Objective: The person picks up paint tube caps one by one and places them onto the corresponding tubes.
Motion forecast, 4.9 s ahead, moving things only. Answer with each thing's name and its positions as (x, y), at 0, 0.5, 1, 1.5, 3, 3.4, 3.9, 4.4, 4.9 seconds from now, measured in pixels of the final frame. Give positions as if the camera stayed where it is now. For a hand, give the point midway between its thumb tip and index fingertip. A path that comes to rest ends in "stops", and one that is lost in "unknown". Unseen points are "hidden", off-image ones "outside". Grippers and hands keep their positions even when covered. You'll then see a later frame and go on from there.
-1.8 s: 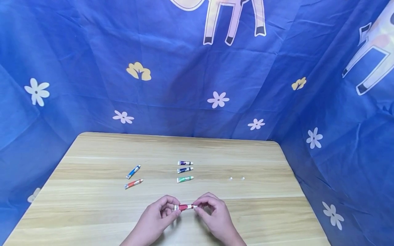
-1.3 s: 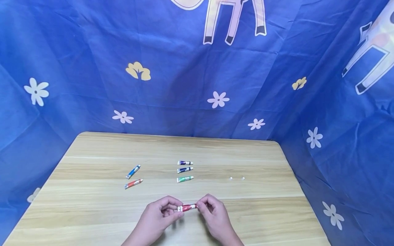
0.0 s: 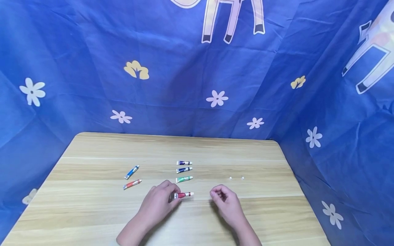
orange paint tube: (132, 184) (132, 184) (132, 184) (132, 184) (133, 184) (133, 186) (140, 185) (157, 193) (179, 207)
small white cap: (243, 178) (243, 178) (243, 178) (242, 178) (226, 187) (218, 198) (220, 197) (204, 198) (191, 206)
left hand: (170, 200) (169, 194) (168, 194) (165, 193) (121, 187) (121, 189) (129, 188) (147, 196) (168, 210)
right hand: (200, 195) (227, 180) (233, 178) (232, 179) (215, 189) (207, 199) (208, 198) (192, 199) (181, 207)

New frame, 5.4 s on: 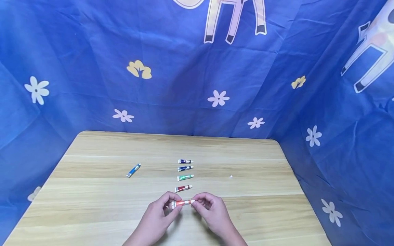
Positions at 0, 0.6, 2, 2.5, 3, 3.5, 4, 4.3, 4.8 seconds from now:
right hand: (181, 204) (181, 205) (183, 205) (182, 205) (184, 208) (189, 199) (218, 179) (222, 177) (221, 177)

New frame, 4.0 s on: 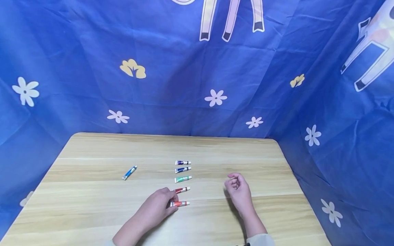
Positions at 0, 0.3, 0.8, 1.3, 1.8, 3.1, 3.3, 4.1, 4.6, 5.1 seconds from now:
light blue paint tube: (130, 172) (130, 172) (130, 172) (130, 172) (130, 172) (135, 179) (145, 184) (181, 207) (183, 210) (186, 210)
small white cap: (230, 178) (230, 178) (230, 177) (231, 177) (231, 177) (214, 204) (212, 204) (200, 206) (196, 207) (197, 209)
left hand: (167, 208) (166, 208) (166, 208) (151, 201) (118, 182) (122, 182) (132, 187) (168, 211) (171, 213) (174, 214)
right hand: (216, 181) (220, 178) (219, 178) (220, 179) (220, 179) (202, 206) (201, 206) (189, 209) stops

